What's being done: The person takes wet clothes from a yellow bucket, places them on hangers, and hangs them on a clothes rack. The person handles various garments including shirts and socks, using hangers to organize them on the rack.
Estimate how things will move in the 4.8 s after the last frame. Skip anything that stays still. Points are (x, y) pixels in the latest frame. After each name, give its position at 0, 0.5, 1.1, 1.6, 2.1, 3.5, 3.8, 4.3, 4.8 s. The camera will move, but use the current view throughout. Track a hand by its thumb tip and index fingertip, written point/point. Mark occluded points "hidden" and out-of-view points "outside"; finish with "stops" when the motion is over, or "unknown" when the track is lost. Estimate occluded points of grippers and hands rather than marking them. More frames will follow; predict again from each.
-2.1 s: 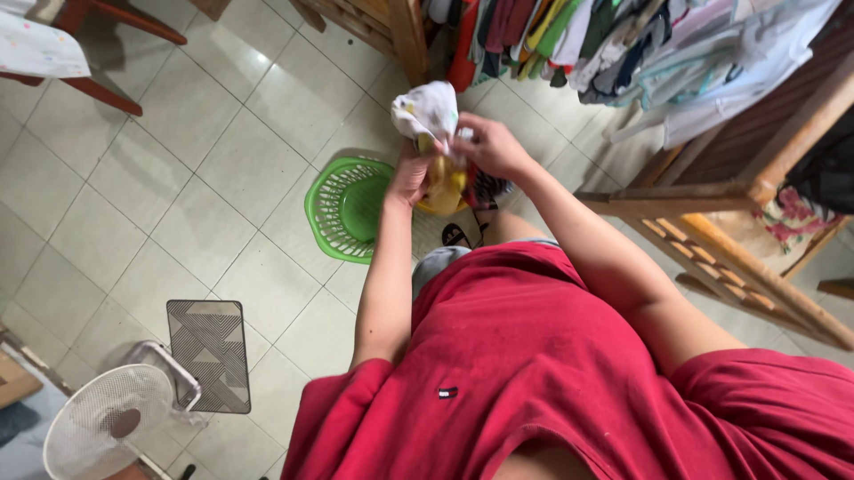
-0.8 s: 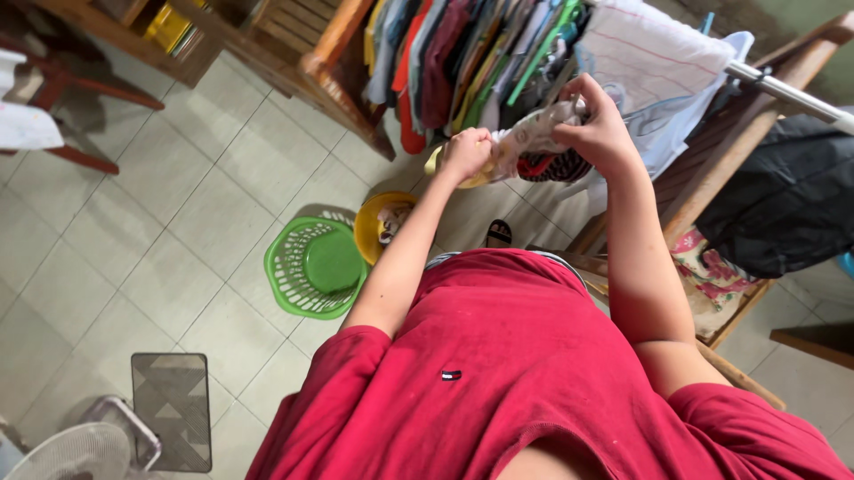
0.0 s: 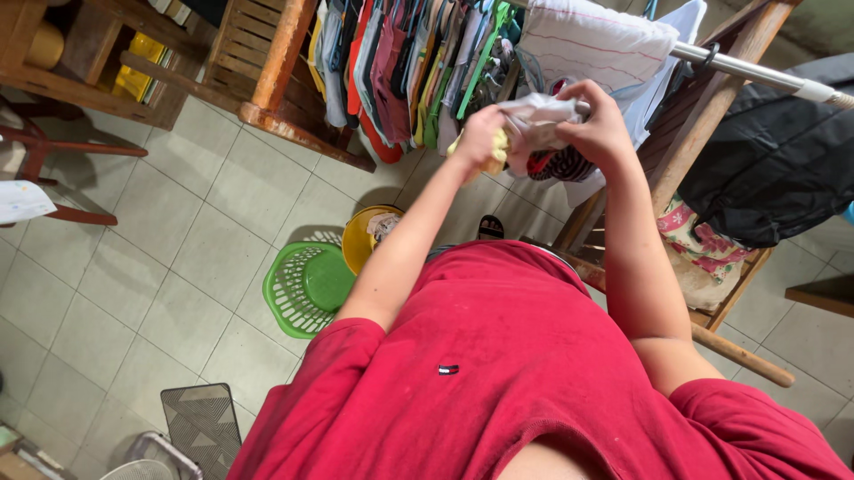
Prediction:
white printed underwear: (536, 123) (516, 138) (502, 140) (472, 129) (493, 76) (524, 138) (551, 128) (566, 85) (575, 51)
yellow underwear: (494, 149) (465, 192) (447, 189) (354, 143) (346, 137) (381, 118) (447, 155) (439, 72) (477, 109)
dark thin-striped top with red trim: (562, 164) (538, 185) (543, 184) (537, 157) (607, 149) (618, 192) (635, 166) (673, 146) (608, 158)
left hand: (507, 112)/(522, 115) (469, 133)/(494, 135) (473, 121)/(499, 130) (435, 114)/(423, 111) (397, 94)/(397, 51) (426, 130)/(413, 117) (455, 117)/(445, 111) (460, 16)/(456, 16) (503, 78)/(513, 67)
right hand: (563, 133)/(565, 105) (553, 138)/(523, 124) (543, 137)/(528, 134) (532, 169)/(521, 173) (575, 123)/(584, 103) (619, 143)/(627, 138) (677, 116)/(678, 110) (702, 65)/(710, 69) (606, 124)/(621, 97)

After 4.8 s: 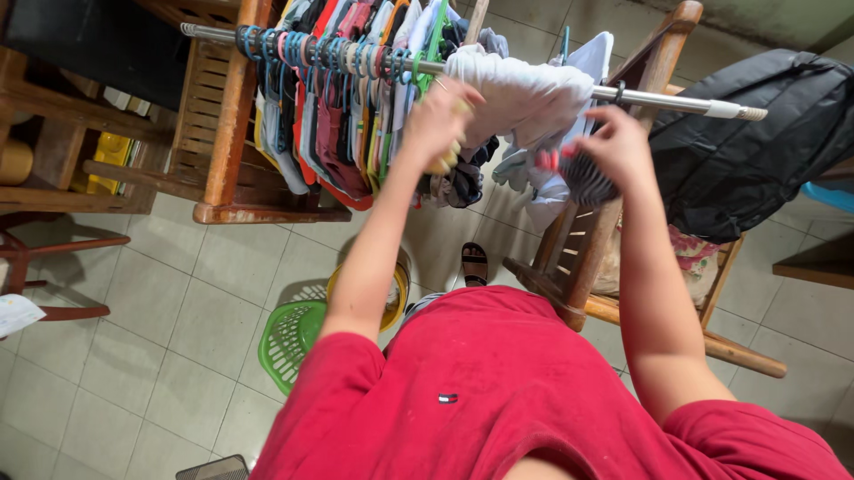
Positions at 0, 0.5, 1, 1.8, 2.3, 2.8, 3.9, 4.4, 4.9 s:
yellow underwear: (447, 149) (504, 173) (458, 232) (473, 171) (513, 159) (511, 76) (514, 91) stops
dark thin-striped top with red trim: (583, 175) (556, 195) (569, 192) (536, 211) (602, 185) (560, 138) (474, 164) (479, 146) (523, 129)
left hand: (468, 117)/(476, 105) (466, 159)/(495, 134) (501, 157)/(492, 164) (452, 123)/(479, 132) (455, 117)/(431, 97) (482, 105)/(482, 79) (415, 139)/(402, 114) (435, 91)/(447, 95) (448, 122)/(441, 108)
right hand: (575, 143)/(585, 116) (547, 152)/(552, 145) (545, 177)/(550, 157) (534, 168)/(523, 155) (599, 135)/(609, 106) (557, 109)/(579, 67) (527, 144)/(533, 124) (539, 173)/(535, 155) (588, 114)/(592, 106)

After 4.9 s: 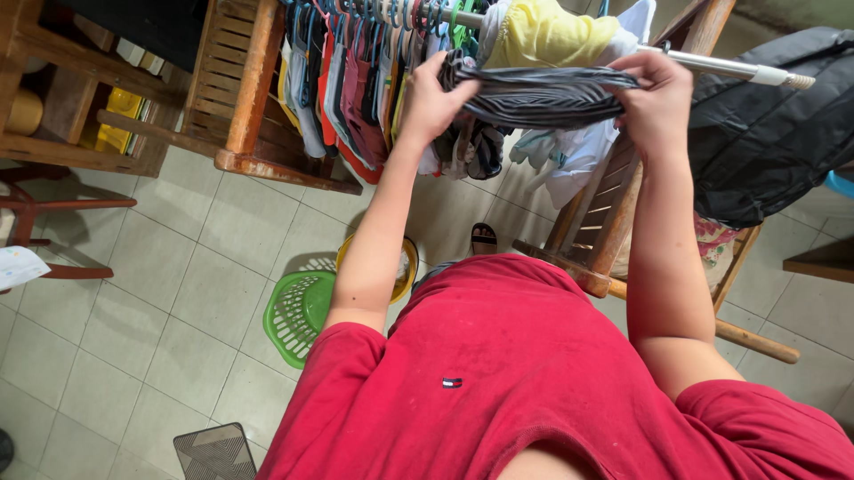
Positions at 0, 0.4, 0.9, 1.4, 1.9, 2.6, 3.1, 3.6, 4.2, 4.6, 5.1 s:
dark thin-striped top with red trim: (540, 97) (540, 91) (540, 145) (523, 36) (525, 71) (561, 114) stops
left hand: (464, 85)/(457, 70) (416, 72)/(444, 45) (412, 124)/(435, 103) unknown
right hand: (609, 84)/(615, 75) (688, 80)/(679, 45) (674, 127)/(668, 106) outside (571, 93)/(580, 42) (452, 264)/(436, 244) (434, 288)/(431, 286) (418, 280)/(411, 279) (426, 291)/(421, 286) (414, 292)/(409, 283) (420, 299)/(414, 292)

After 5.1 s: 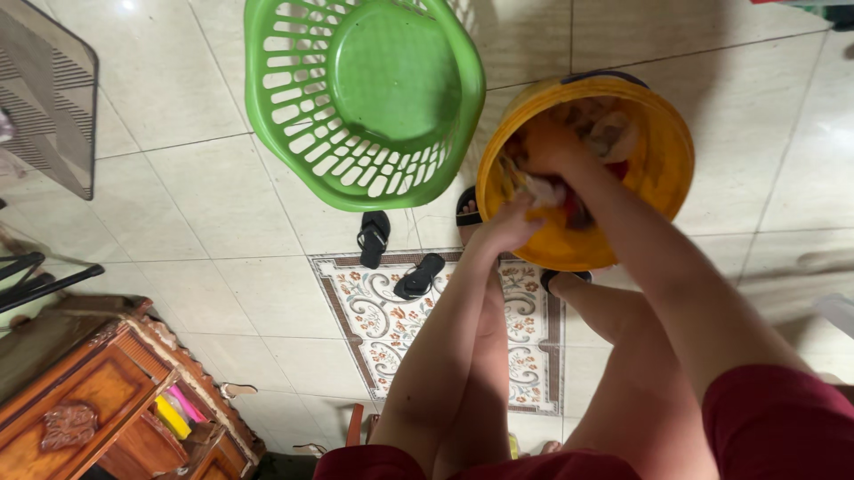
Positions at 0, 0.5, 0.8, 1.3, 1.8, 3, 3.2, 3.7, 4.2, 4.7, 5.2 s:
red patterned garment: (607, 173) (578, 198) (747, 325) hidden hidden hidden hidden hidden hidden hidden hidden
red, white and navy striped garment: hidden (537, 183) (538, 166) (592, 270) (614, 340) outside outside outside outside outside outside
left hand: (549, 217)/(532, 196) (525, 194)/(523, 176) (539, 211)/(534, 195) (591, 317)/(595, 294) (601, 374)/(597, 343) outside outside outside outside outside outside
right hand: (528, 170)/(531, 140) (536, 159)/(553, 127) (562, 268)/(574, 243) (664, 403)/(701, 374) outside outside unknown

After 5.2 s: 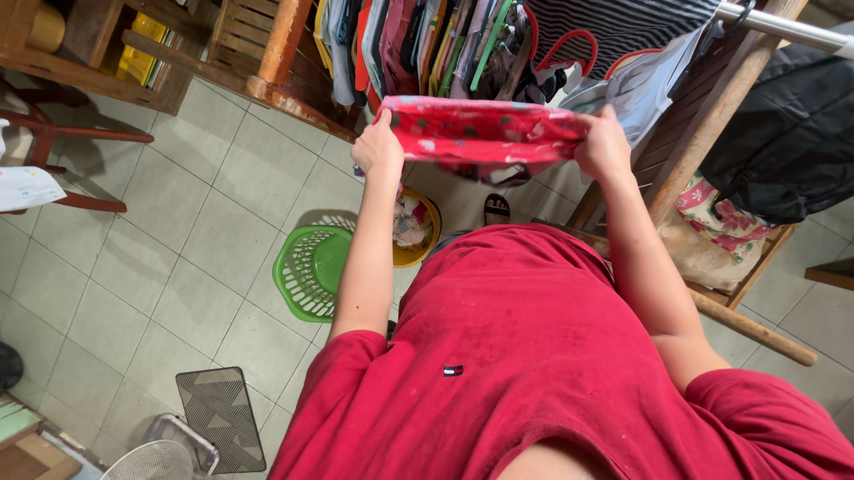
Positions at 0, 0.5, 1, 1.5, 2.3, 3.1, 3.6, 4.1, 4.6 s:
red patterned garment: (483, 133) (506, 109) (460, 173) (497, 109) (538, 144) (616, 116) (599, 143) (581, 145) (597, 108)
red, white and navy striped garment: (363, 171) (399, 170) (340, 203) (407, 148) (453, 192) (463, 167) (463, 215) (503, 185) (481, 154)
left hand: (384, 136)/(387, 116) (400, 126)/(378, 127) (363, 170)/(361, 159) (390, 106)/(389, 98) (445, 153)/(444, 138) (490, 149)/(485, 144) (510, 197)/(506, 186) (512, 155)/(509, 132) (462, 85)/(497, 110)
right hand: (577, 148)/(573, 126) (600, 105)/(592, 69) (533, 160)/(529, 143) (602, 117)/(588, 85) (637, 152)/(623, 130) (621, 125)/(636, 108) (633, 126)/(642, 129) (657, 90)/(651, 93) (736, 86)/(749, 77)

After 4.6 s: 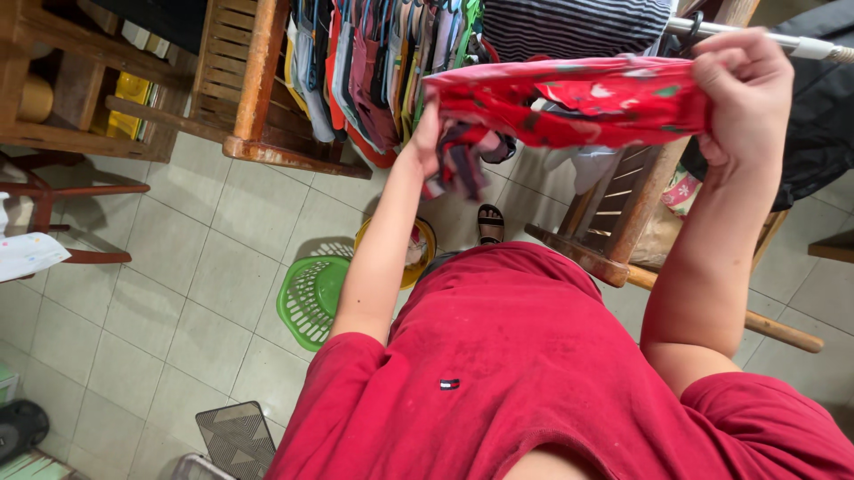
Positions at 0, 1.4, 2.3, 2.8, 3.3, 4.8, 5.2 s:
red patterned garment: (567, 103) (600, 99) (572, 70) (574, 16) outside outside hidden
red, white and navy striped garment: (463, 157) (385, 139) (384, 99) (476, 44) (542, 44) (612, 139) (568, 26)
left hand: (437, 93)/(474, 113) (457, 101)/(440, 111) outside/(412, 12) outside outside (500, 91)/(496, 76) outside
right hand: (695, 69)/(706, 59) (759, 96)/(756, 68) (789, 50)/(774, 34) (577, 41)/(591, 17) (566, 42)/outside (730, 89)/(742, 79) unknown

